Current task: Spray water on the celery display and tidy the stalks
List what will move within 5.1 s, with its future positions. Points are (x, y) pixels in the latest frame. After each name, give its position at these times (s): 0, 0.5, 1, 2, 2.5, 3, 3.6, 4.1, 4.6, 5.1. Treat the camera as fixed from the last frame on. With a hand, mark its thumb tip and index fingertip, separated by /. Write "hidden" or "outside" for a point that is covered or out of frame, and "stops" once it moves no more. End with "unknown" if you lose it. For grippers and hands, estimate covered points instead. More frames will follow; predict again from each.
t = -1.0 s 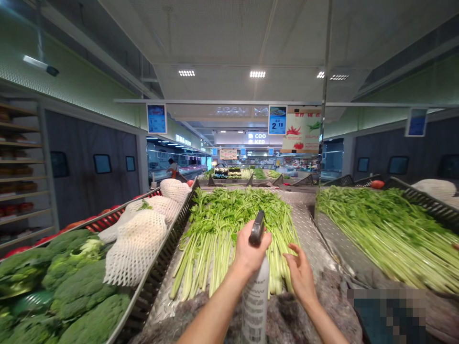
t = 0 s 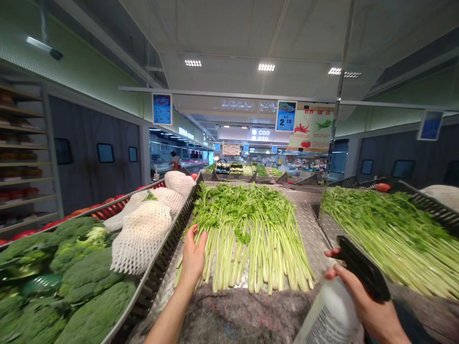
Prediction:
white spray bottle with black trigger: (336, 311) (334, 314) (313, 312) (265, 307) (266, 311) (280, 304) (297, 296) (336, 311) (322, 311) (296, 295)
left hand: (205, 231)/(199, 224) (192, 232)/(189, 225) (194, 232)/(192, 226) (188, 223)/(188, 217) (185, 221)/(187, 215) (186, 220)/(187, 213) (188, 224)/(189, 217) (196, 225)/(197, 218) (201, 226)/(202, 219) (207, 221)/(207, 214)
right hand: (334, 264)/(329, 264) (333, 279)/(329, 285) unknown

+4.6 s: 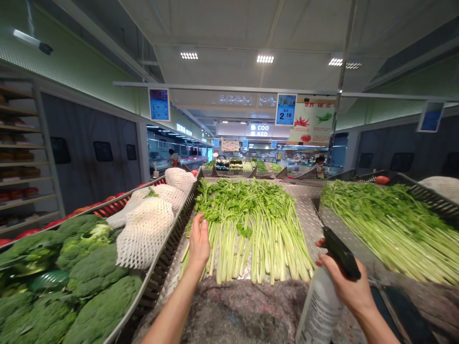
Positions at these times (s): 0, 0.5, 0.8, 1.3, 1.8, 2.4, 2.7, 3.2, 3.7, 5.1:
white spray bottle with black trigger: (323, 298) (299, 284) (291, 288) (256, 313) (231, 318) (215, 284) (208, 287) (225, 270) (237, 267) (314, 289)
left hand: (204, 221)/(204, 214) (209, 215)/(209, 209) (205, 221)/(205, 215) (187, 224)/(190, 217) (195, 221)/(198, 214) (181, 203)/(186, 200) (174, 202)/(180, 198) (181, 193)/(186, 190) (191, 195)/(195, 191) (194, 195)/(198, 191)
right hand: (320, 253)/(320, 242) (295, 234)/(294, 229) (283, 243)/(280, 237) (245, 276)/(241, 261) (223, 290)/(217, 276) (215, 221)/(215, 216) (209, 228)/(213, 219) (225, 213)/(229, 208) (237, 215)/(238, 213) (314, 232)/(316, 228)

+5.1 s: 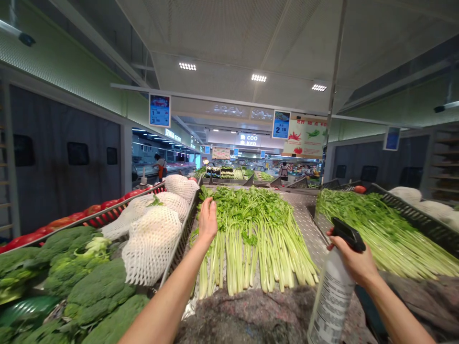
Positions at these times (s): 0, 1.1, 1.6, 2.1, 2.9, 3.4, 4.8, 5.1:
white spray bottle with black trigger: (335, 289) (283, 288) (249, 303) (269, 282) (324, 272) (355, 288) (309, 274) (293, 291)
left hand: (212, 203)/(214, 198) (211, 210)/(213, 204) (198, 210)/(201, 205) (202, 207)/(204, 201) (237, 205)/(236, 201) (253, 209)/(250, 204) (229, 212)/(228, 206) (214, 213)/(214, 206)
right hand: (329, 235)/(329, 232) (274, 247)/(271, 240) (243, 255)/(239, 244) (272, 232)/(268, 224) (319, 227)/(315, 222) (348, 238)/(344, 233) (304, 228)/(299, 222) (281, 236)/(276, 228)

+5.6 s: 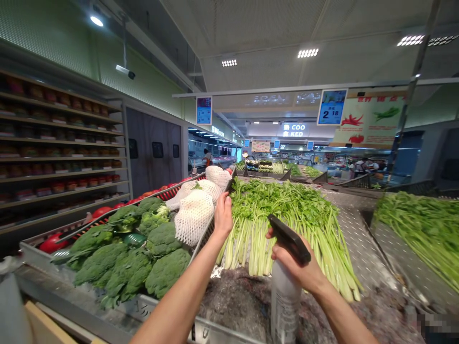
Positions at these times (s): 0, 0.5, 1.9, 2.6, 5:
white spray bottle with black trigger: (285, 290) (311, 267) (351, 295) (245, 263) (238, 262)
left hand: (227, 198)/(229, 193) (236, 197)/(237, 193) (270, 205)/(269, 199) (251, 214)/(249, 211) (246, 217)/(244, 214)
right hand: (275, 246)/(269, 234) (317, 221)/(314, 213) (350, 240)/(350, 233) (257, 226)/(267, 208) unknown

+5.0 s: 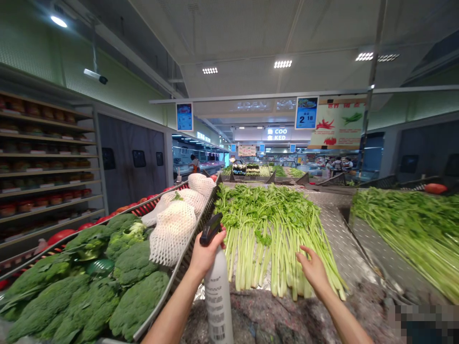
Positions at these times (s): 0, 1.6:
white spray bottle with black trigger: (217, 284) (236, 274)
bunch of celery stalks: (313, 244) (327, 228)
left hand: (225, 230)/(224, 227) (245, 233)/(239, 232)

